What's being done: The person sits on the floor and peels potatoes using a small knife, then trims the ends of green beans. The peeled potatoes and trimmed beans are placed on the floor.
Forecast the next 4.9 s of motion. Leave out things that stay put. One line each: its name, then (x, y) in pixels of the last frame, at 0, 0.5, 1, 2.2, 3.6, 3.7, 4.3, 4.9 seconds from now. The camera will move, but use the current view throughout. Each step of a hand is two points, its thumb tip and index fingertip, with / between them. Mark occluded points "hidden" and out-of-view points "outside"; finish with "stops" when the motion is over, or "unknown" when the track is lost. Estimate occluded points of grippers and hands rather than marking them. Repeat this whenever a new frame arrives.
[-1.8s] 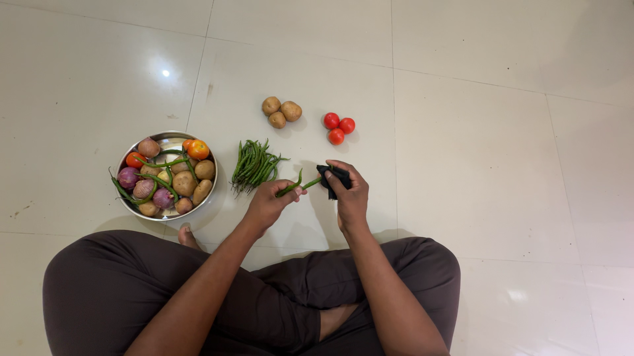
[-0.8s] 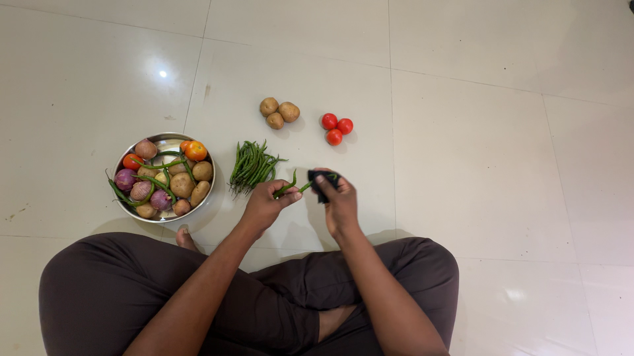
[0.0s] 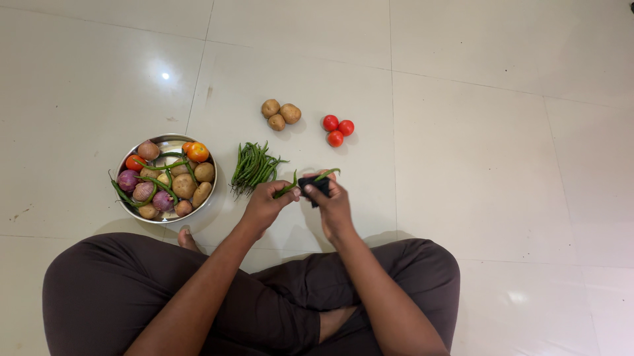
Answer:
right hand: (307, 188)/(305, 178) (323, 177)/(320, 170) (301, 191)/(301, 184) (309, 186)/(310, 177) (312, 182)/(312, 175) (312, 183)/(311, 175) (319, 179)/(315, 175) (304, 189)/(302, 181)

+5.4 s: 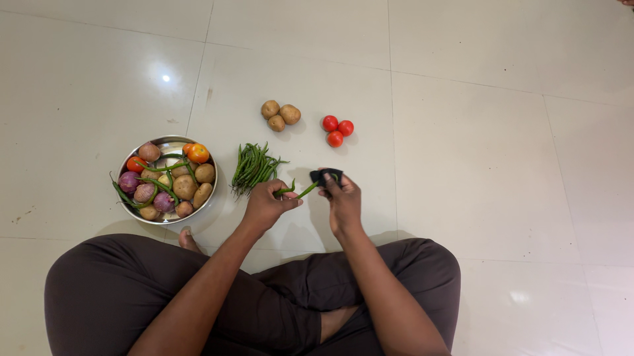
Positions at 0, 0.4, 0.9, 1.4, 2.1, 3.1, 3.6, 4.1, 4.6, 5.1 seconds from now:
black cloth: (326, 177) (308, 191) (320, 183) (330, 177) (335, 176) (313, 183) (306, 185) (296, 189) (298, 183) (302, 183)
green chili pepper: (313, 186) (311, 180) (313, 185) (314, 183) (315, 185) (265, 180) hidden hidden hidden hidden
green chili pepper: (284, 191) (283, 191) (286, 192) (284, 195) (287, 195) (259, 190) (278, 177) (274, 176) (278, 173) (285, 175)
left hand: (301, 203)/(289, 201) (295, 201)/(284, 201) (302, 202)/(290, 203) (304, 203)/(294, 203) (300, 200)/(297, 201) (253, 188)/(247, 184) (291, 179)/(287, 178) (288, 173)/(282, 180) (295, 188)/(288, 171) (299, 192)/(293, 176)
right hand: (327, 176)/(321, 171) (298, 194)/(299, 186) (322, 178)/(318, 174) (328, 174)/(327, 167) (330, 172)/(327, 167) (312, 180)/(309, 182) (314, 186)/(304, 171) (307, 185)/(308, 169) (299, 194)/(301, 173) (305, 187)/(304, 180)

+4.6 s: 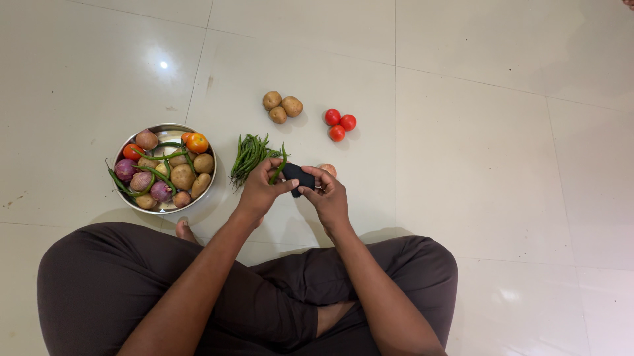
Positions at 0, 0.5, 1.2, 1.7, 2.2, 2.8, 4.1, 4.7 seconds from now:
black cloth: (299, 178) (303, 179) (318, 178) (316, 178) (324, 172) (301, 175) (315, 175) (338, 164)
green chili pepper: (279, 167) (286, 170) (294, 164) (312, 176) (307, 157) (315, 165) (326, 178) (320, 173)
left hand: (296, 183)/(289, 165) (300, 187)/(294, 171) (285, 179)/(298, 174) (302, 191)/(296, 176) (295, 186)/(297, 185) (294, 185)/(288, 181) (297, 190)/(290, 177) (301, 190)/(305, 183)
right hand: (300, 189)/(302, 169) (306, 183)/(305, 175) (320, 176)/(317, 166) (312, 177)/(311, 166) (325, 170)/(320, 167) (310, 189)/(306, 166) (310, 181)/(315, 170) (334, 170)/(341, 161)

